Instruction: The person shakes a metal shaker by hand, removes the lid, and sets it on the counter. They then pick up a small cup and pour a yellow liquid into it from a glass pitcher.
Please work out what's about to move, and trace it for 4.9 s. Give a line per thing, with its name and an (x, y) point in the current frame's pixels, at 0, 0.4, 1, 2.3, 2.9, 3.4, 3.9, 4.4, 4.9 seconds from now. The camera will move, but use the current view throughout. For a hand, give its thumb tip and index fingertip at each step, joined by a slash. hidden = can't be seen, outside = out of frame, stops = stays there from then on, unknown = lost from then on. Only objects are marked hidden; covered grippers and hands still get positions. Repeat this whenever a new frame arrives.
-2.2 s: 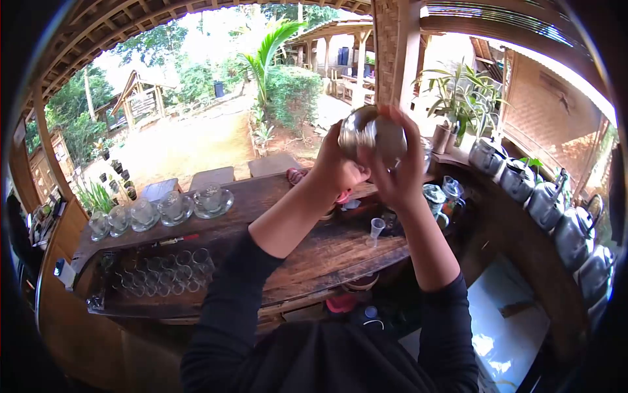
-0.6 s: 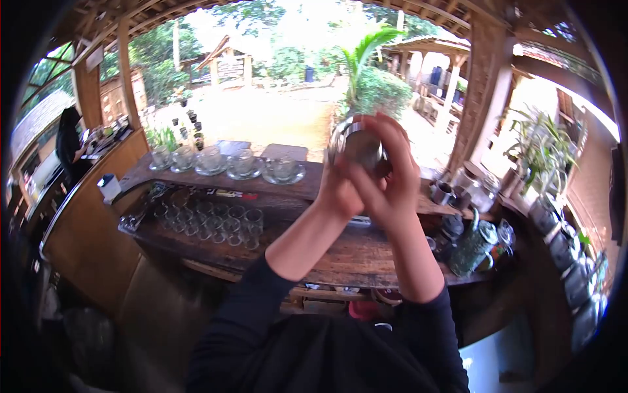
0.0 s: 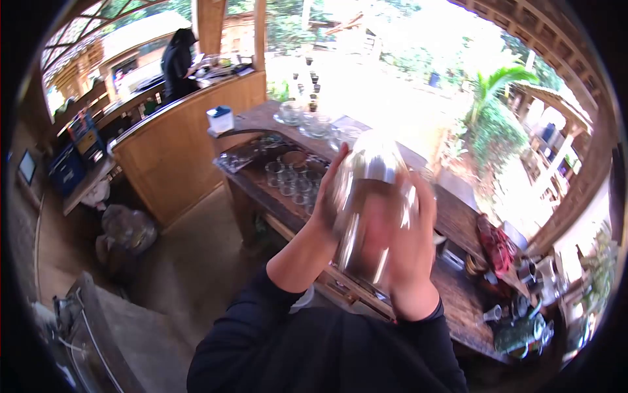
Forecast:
stainless steel cocktail shaker: (369, 201) (277, 152) (239, 197) (228, 186) (273, 152) (377, 155) (511, 195) (575, 225) (583, 227)
left hand: (336, 147)/(382, 147) (260, 156)/(278, 148) (213, 186)/(238, 166) (196, 164)/(234, 143) (266, 140)/(292, 131) (359, 139)/(386, 138) (505, 174)/(515, 178) (570, 196)/(585, 209) (577, 201)/(589, 210)
right hand: (373, 214)/(397, 182) (260, 160)/(277, 127) (234, 215)/(227, 191) (230, 227)/(225, 206) (264, 168)/(274, 135) (373, 174)/(390, 145) (516, 208)/(536, 193) (576, 232)/(595, 222) (584, 235)/(604, 225)

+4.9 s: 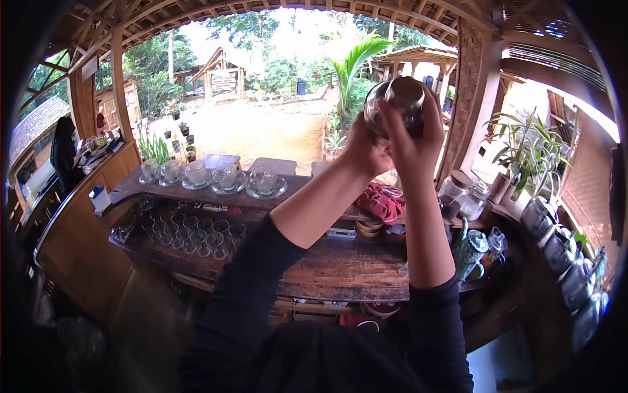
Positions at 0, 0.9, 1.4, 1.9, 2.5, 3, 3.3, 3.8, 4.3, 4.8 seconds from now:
stainless steel cocktail shaker: (394, 108) (161, 202) (102, 218) (89, 232) (98, 218) (90, 219) (74, 254) (75, 250) (83, 241) (87, 231)
left hand: (376, 94)/(406, 92) (149, 179)/(171, 166) (96, 197)/(117, 178) (83, 211)/(104, 196) (101, 223)/(108, 211) (89, 222)/(97, 210) (68, 227)/(85, 212) (67, 231)/(84, 212) (83, 224)/(96, 211) (91, 227)/(95, 212)
right hand: (384, 110)/(415, 80) (145, 228)/(141, 190) (92, 241)/(84, 234) (76, 242)/(71, 228) (81, 225)/(86, 202) (76, 234)/(77, 208) (74, 280)/(60, 281) (71, 265)/(61, 251) (71, 257)/(65, 244) (74, 247)/(71, 220)

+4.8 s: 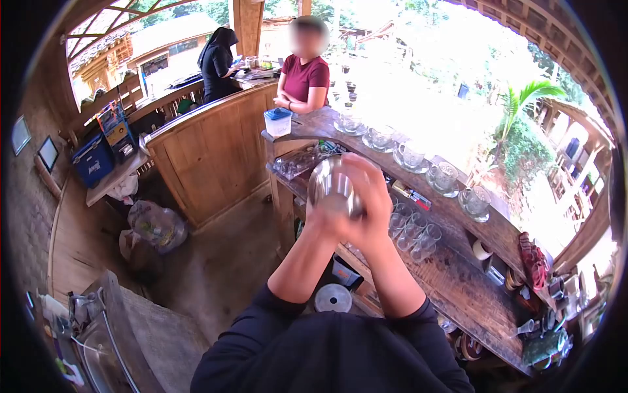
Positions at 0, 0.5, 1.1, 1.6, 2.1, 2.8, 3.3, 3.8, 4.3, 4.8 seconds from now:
stainless steel cocktail shaker: (336, 188) (352, 184) (404, 187) (446, 221) (450, 212) (453, 208) (540, 207) (597, 249) hidden hidden
left hand: (318, 173)/(341, 161) (366, 186)/(368, 173) (345, 166)/(382, 148) (398, 183)/(439, 170) (395, 184)/(429, 178) (418, 181)/(448, 166) (514, 180)/(535, 186) (592, 230)/(597, 239) unknown
right hand: (321, 209)/(337, 170) (343, 200)/(365, 166) (410, 226)/(432, 193) (459, 254)/(479, 230) (463, 250)/(480, 205) (461, 239)/(485, 203) (545, 217)/(566, 203) unknown

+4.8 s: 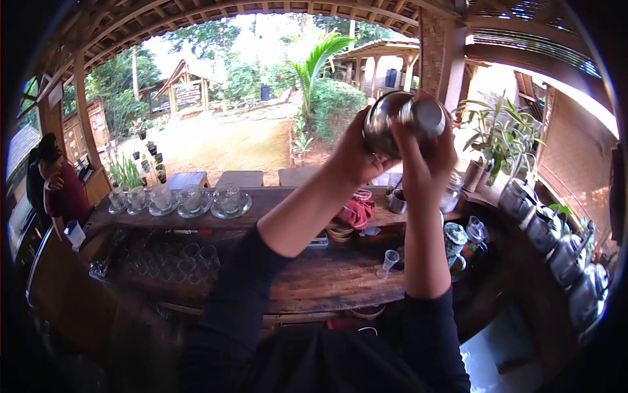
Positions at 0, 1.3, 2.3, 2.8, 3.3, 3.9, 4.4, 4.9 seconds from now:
stainless steel cocktail shaker: (402, 125) (94, 235) (78, 253) (75, 267) (71, 277) (69, 272) (94, 234) (163, 214)
left hand: (383, 110)/(402, 109) (93, 210)/(110, 203) (73, 243)/(82, 226) (72, 250)/(82, 237) (69, 270)/(81, 250) (70, 257)/(75, 244) (102, 219)/(111, 210) (160, 194)/(181, 184)
right hand: (394, 129)/(415, 102) (89, 246)/(81, 221) (72, 266)/(65, 241) (69, 277)/(61, 266) (65, 289)/(59, 271) (55, 281)/(48, 264) (77, 254)/(69, 224) (141, 239)/(140, 197)

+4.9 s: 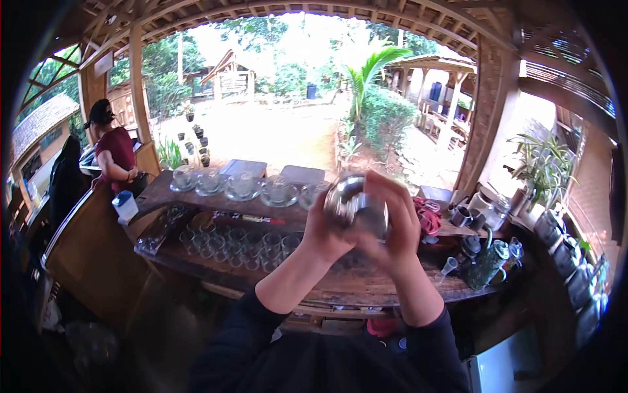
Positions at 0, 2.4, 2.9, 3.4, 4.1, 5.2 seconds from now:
stainless steel cocktail shaker: (355, 205) (407, 186) (314, 198) (254, 220) (267, 266) (249, 268)
left hand: (325, 185)/(357, 180) (382, 156)/(412, 151) (291, 181)/(316, 174) (243, 202)/(267, 194) (227, 241)/(270, 198) (216, 243)/(251, 225)
right hand: (349, 228)/(368, 189) (405, 193)/(428, 172) (310, 212)/(319, 182) (246, 245)/(251, 213) (266, 283)/(245, 289) (254, 307)/(248, 285)

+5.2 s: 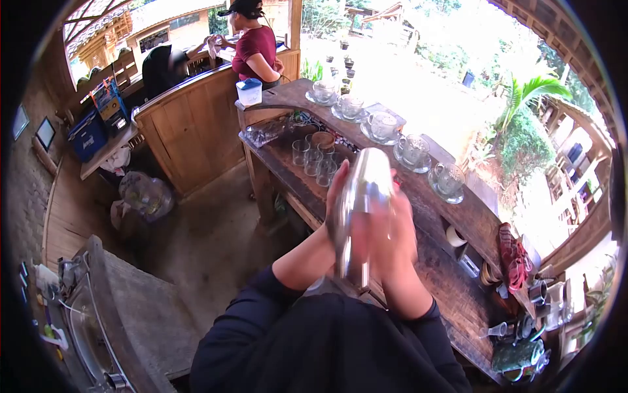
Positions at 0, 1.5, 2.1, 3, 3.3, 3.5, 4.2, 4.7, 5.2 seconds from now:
stainless steel cocktail shaker: (361, 214) (491, 190) (565, 274) hidden hidden hidden hidden (537, 315) (459, 250)
left hand: (341, 168)/(390, 171) (480, 164)/(501, 179) (557, 231)/(570, 249) unknown
right hand: (338, 257)/(349, 231) (475, 206)/(512, 194) (561, 290)/(585, 280) unknown

